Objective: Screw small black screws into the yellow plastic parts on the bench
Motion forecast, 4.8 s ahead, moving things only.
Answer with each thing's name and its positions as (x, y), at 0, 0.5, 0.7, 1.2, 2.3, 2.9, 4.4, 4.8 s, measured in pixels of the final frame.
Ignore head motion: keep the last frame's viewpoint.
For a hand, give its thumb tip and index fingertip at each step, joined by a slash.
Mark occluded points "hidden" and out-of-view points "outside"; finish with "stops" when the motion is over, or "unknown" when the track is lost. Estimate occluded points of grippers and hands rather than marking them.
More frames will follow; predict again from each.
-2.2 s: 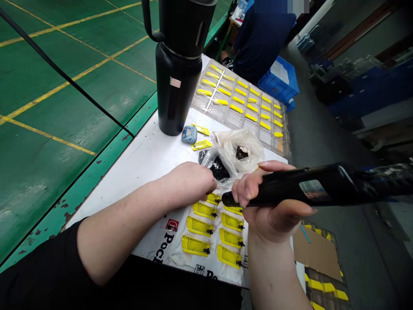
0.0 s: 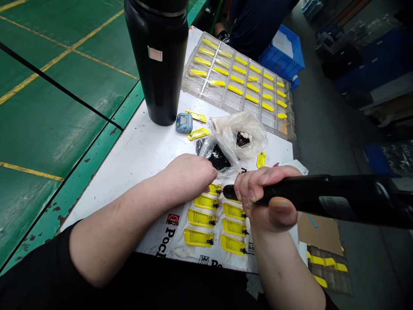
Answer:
black electric screwdriver: (316, 195) (310, 192) (305, 192) (360, 197) outside outside (324, 227) (300, 221)
left hand: (205, 184)/(202, 185) (206, 183)/(201, 184) (206, 184)/(200, 185) (204, 185)/(199, 185) (221, 164)/(224, 162) (232, 183)/(236, 183) (197, 202)/(202, 200) (198, 201)/(201, 200)
right hand: (273, 204)/(266, 185) (266, 197)/(265, 186) (266, 195)/(267, 188) (313, 212)/(303, 170) (379, 221)/(371, 175) unknown

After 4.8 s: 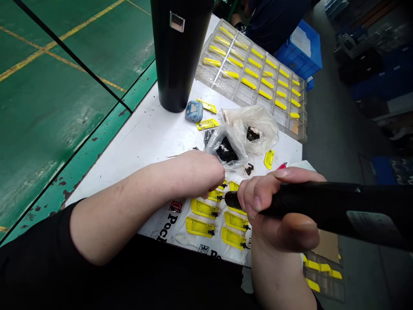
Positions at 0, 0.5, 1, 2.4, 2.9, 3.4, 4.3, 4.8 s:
black electric screwdriver: (326, 208) (305, 212) (289, 212) (276, 204) (298, 214) (330, 229) (369, 204) (390, 207)
right hand: (301, 226)/(288, 179) (309, 230)/(292, 180) (271, 225)/(271, 182) (240, 238)/(244, 197) unknown

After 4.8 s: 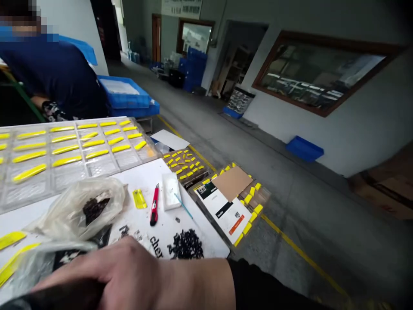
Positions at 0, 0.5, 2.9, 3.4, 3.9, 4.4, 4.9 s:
black electric screwdriver: (94, 275) (123, 245) hidden hidden hidden hidden hidden

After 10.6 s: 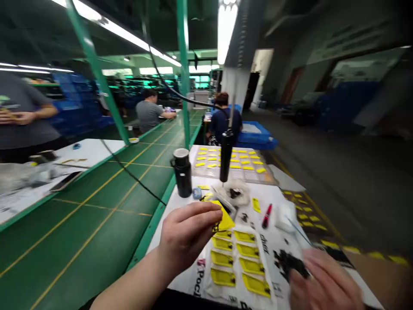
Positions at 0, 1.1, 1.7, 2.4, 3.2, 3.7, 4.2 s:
yellow plastic part with black fittings: (221, 216) (242, 205) (245, 206) (250, 207) (252, 208) (253, 210) (252, 212)
left hand: (213, 224)/(223, 216) (233, 208)/(230, 195) (233, 205)/(240, 203) (237, 209)/(242, 202) (244, 217)/(245, 207) (247, 218)/(247, 210) (245, 222)/(243, 213)

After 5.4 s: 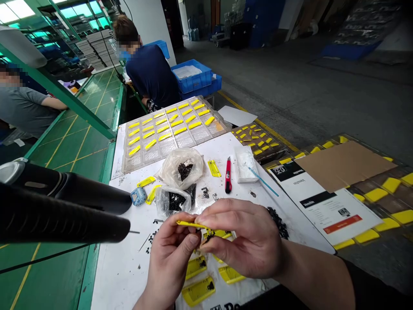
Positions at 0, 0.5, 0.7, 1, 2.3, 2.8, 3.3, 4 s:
yellow plastic part with black fittings: (194, 226) (194, 226) (194, 225) (192, 220) (175, 229) (174, 227) (198, 245) (194, 249)
left hand: (192, 235)/(188, 219) (193, 234)/(188, 219) (191, 234)/(187, 218) (190, 229)/(184, 206) (185, 233)/(164, 210) (184, 231)/(173, 204) (200, 244)/(204, 244) (197, 254)/(206, 233)
right hand: (203, 250)/(200, 230) (205, 247)/(202, 230) (204, 246)/(201, 227) (199, 243)/(195, 218) (183, 243)/(193, 229) (190, 245)/(186, 219) (183, 265)/(182, 234) (187, 258)/(178, 248)

